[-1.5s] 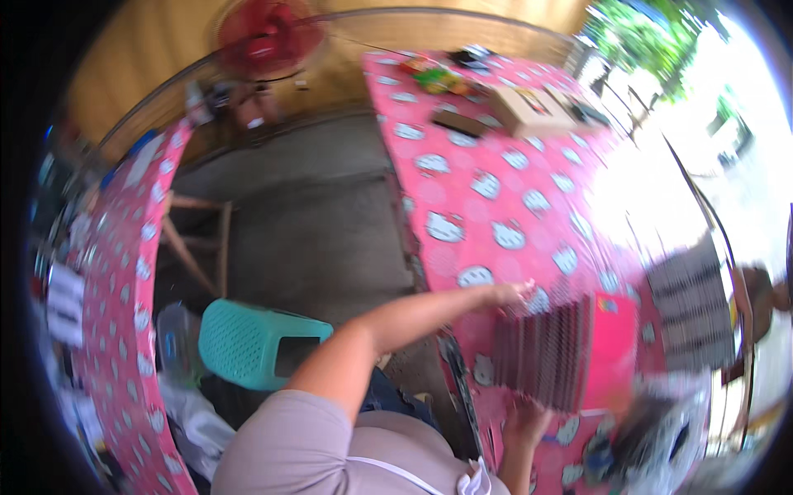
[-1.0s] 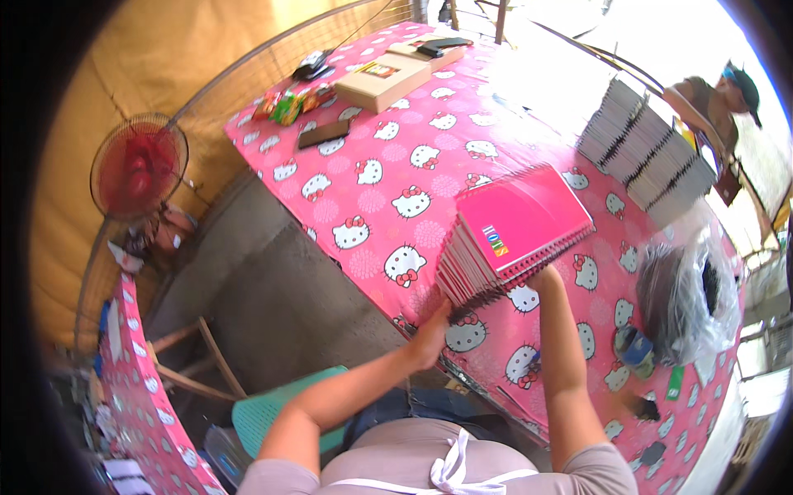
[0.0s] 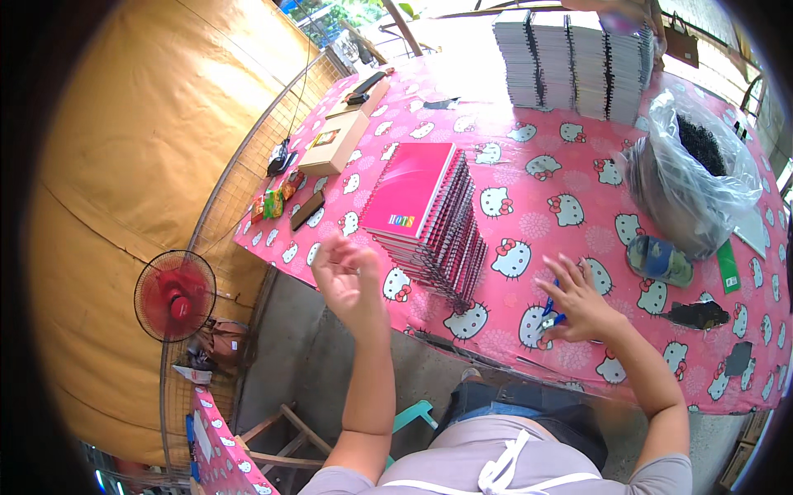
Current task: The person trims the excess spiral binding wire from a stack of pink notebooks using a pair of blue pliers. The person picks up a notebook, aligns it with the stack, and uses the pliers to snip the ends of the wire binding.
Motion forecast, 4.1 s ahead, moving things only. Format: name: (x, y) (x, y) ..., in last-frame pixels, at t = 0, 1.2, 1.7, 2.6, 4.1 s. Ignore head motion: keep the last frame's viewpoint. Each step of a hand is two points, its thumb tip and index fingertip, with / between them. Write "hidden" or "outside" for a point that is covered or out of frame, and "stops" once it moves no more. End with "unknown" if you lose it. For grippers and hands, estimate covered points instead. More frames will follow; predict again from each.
blue-handled pliers: (551, 314) (471, 235) (465, 235) (475, 241) (476, 254)
left hand: (365, 249)/(339, 232) (431, 255)/(413, 245) (427, 252)/(412, 246) (399, 256)/(396, 251) (434, 258)/(413, 250)
right hand: (546, 328)/(538, 275) (465, 259)/(475, 213) (459, 259)/(500, 231) (465, 262)/(499, 227) (467, 273)/(493, 235)

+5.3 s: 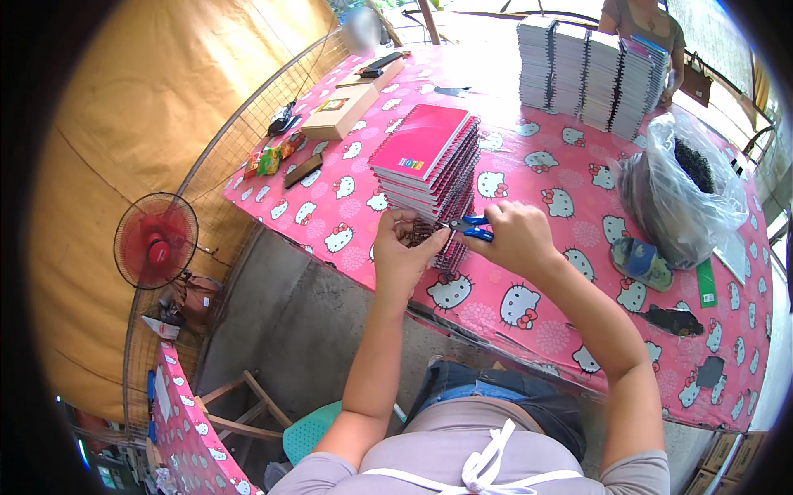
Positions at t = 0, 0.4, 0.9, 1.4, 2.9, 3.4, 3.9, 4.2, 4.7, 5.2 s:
blue-handled pliers: (471, 226) (469, 228) (467, 238) (466, 244) (469, 248) (469, 257) (473, 253) (470, 250) (469, 252) (475, 261)
bunch of black wire clippings: (409, 231) (408, 237) (411, 241) (411, 246) (421, 256) (421, 260) (421, 264) (424, 261) stops
left hand: (440, 230)/(415, 215) (434, 231)/(413, 223) (436, 236)/(417, 227) (436, 241)/(418, 233) (442, 250)/(425, 242) (442, 254)/(423, 246) (442, 260)/(426, 252) (447, 260)/(432, 252) stops
right hand: (463, 238)/(496, 219) (462, 238)/(494, 219) (460, 246)/(490, 233) (462, 261)/(492, 245) (464, 260)/(487, 239) (466, 270)/(493, 259) (471, 266)/(490, 241) (468, 262)/(491, 243) (468, 261)/(491, 244) (470, 269)/(493, 255)

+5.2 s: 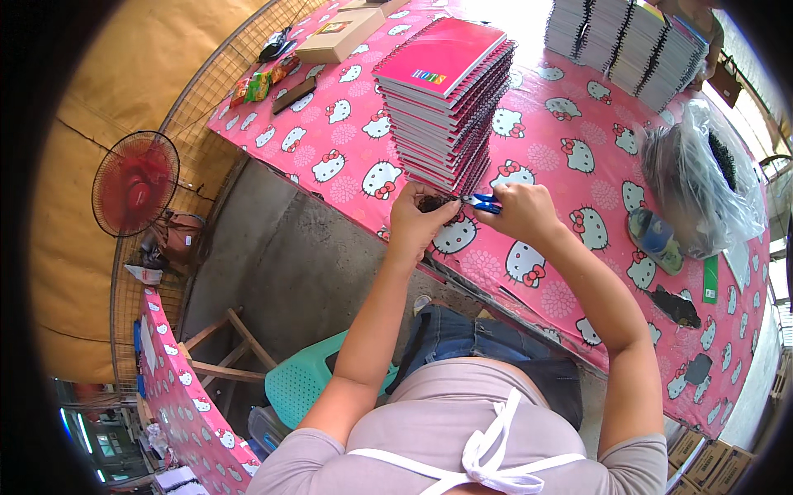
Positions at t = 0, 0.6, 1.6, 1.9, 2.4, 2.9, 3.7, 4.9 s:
bunch of black wire clippings: (430, 202) (441, 207) (429, 211) (433, 213) (432, 216) (437, 219) (443, 224) (447, 226)
left hand: (455, 199)/(436, 191) (457, 204)/(446, 197) (451, 209)/(434, 200) (457, 212)/(438, 203) (455, 214)/(439, 208) (458, 221)/(439, 211) (457, 221)/(444, 212) (457, 224)/(447, 212)

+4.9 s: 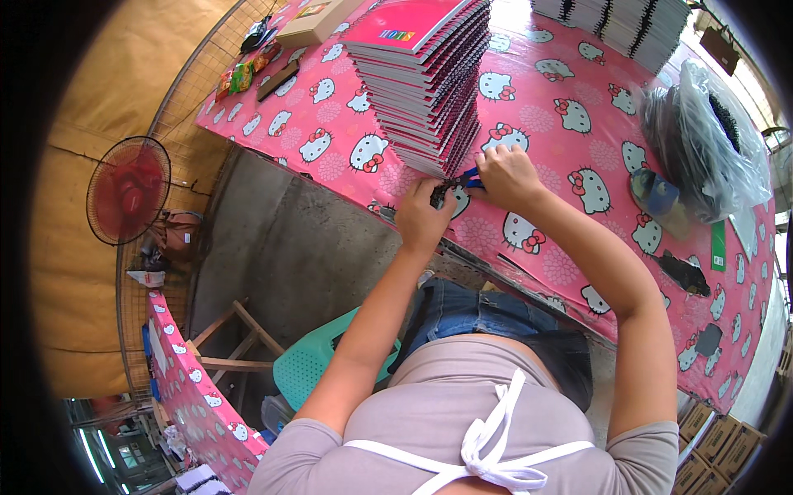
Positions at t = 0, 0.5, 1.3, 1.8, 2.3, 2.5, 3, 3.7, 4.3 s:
blue-handled pliers: (468, 179) (563, 193) (574, 201) (574, 201) (574, 201) (574, 201) (574, 201) (566, 200) (524, 141)
bunch of black wire clippings: (439, 196) (466, 207) (476, 204) (489, 218) (518, 187) (582, 155) (731, 115) hidden hidden
left hand: (450, 193)/(438, 181) (474, 206)/(469, 186) (463, 219)/(460, 185) (447, 211)/(461, 187) (471, 218)/(482, 191) (488, 225)/(495, 198) (499, 206)/(502, 188) (740, 82)/(716, 60) (519, 6)/outside
right hand: (472, 190)/(489, 165) (554, 206)/(575, 170) (477, 224)/(472, 174) (483, 230)/(486, 203) (501, 191)/(511, 182) (564, 153)/(571, 152) (727, 112)/(740, 109) (553, 216)/(567, 183) (511, 158)/(522, 131)

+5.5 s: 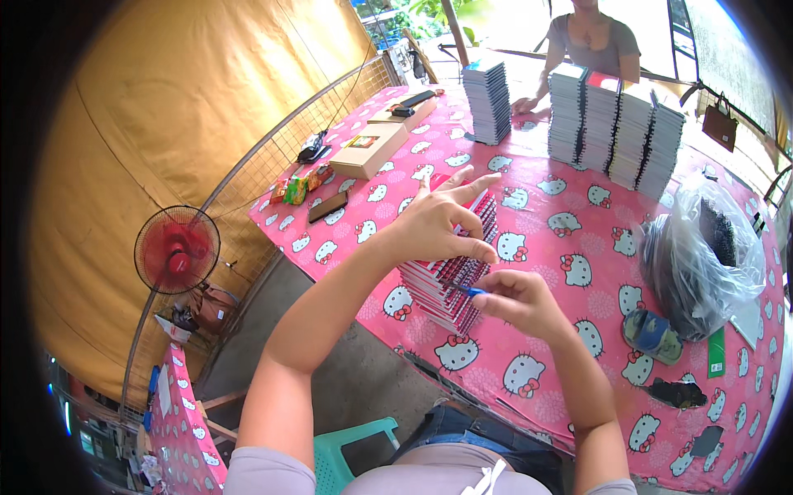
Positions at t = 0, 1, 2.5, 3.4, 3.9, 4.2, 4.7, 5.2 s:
blue-handled pliers: (475, 292) (477, 295) (479, 303) (475, 303) (487, 306) (482, 304) (487, 309) (480, 310)
left hand: (489, 263)/(476, 248) (490, 255)/(462, 249) (476, 248)/(466, 240) (477, 249)/(466, 242) (464, 274)/(487, 264) (441, 280)/(455, 280) stops
right hand: (475, 298)/(479, 289) (473, 310)/(486, 278) (469, 316)/(477, 295) (471, 314)/(482, 289) (479, 323)/(489, 292) (476, 317)/(489, 288) (479, 322)/(490, 295) (471, 316)/(475, 311)

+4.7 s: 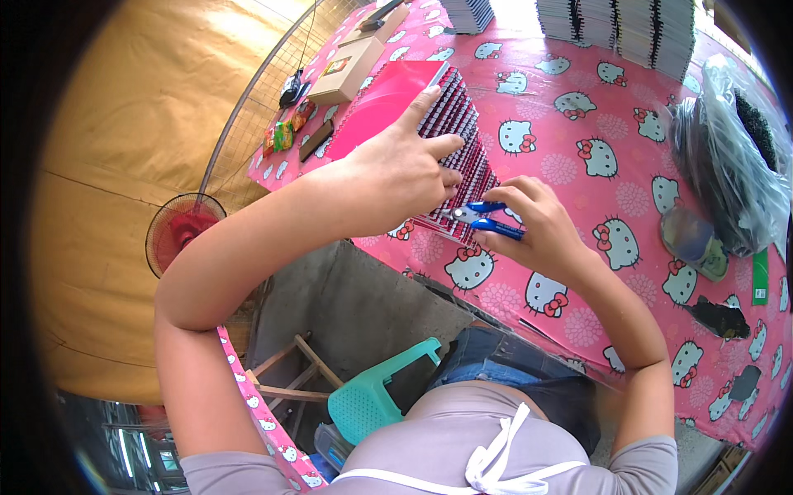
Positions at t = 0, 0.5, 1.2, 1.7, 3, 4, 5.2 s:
left hand: (422, 196)/(439, 190) (416, 195)/(436, 186) (413, 200)/(433, 191) (419, 207)/(437, 195) (423, 208)/(445, 197) (431, 211)/(449, 203) (437, 214)/(461, 202)
right hand: (478, 233)/(488, 197) (467, 227)/(476, 219) (476, 234)/(488, 198) (478, 235)/(490, 209) (488, 238)/(495, 201) (484, 241)/(493, 207) (484, 250)/(495, 217)

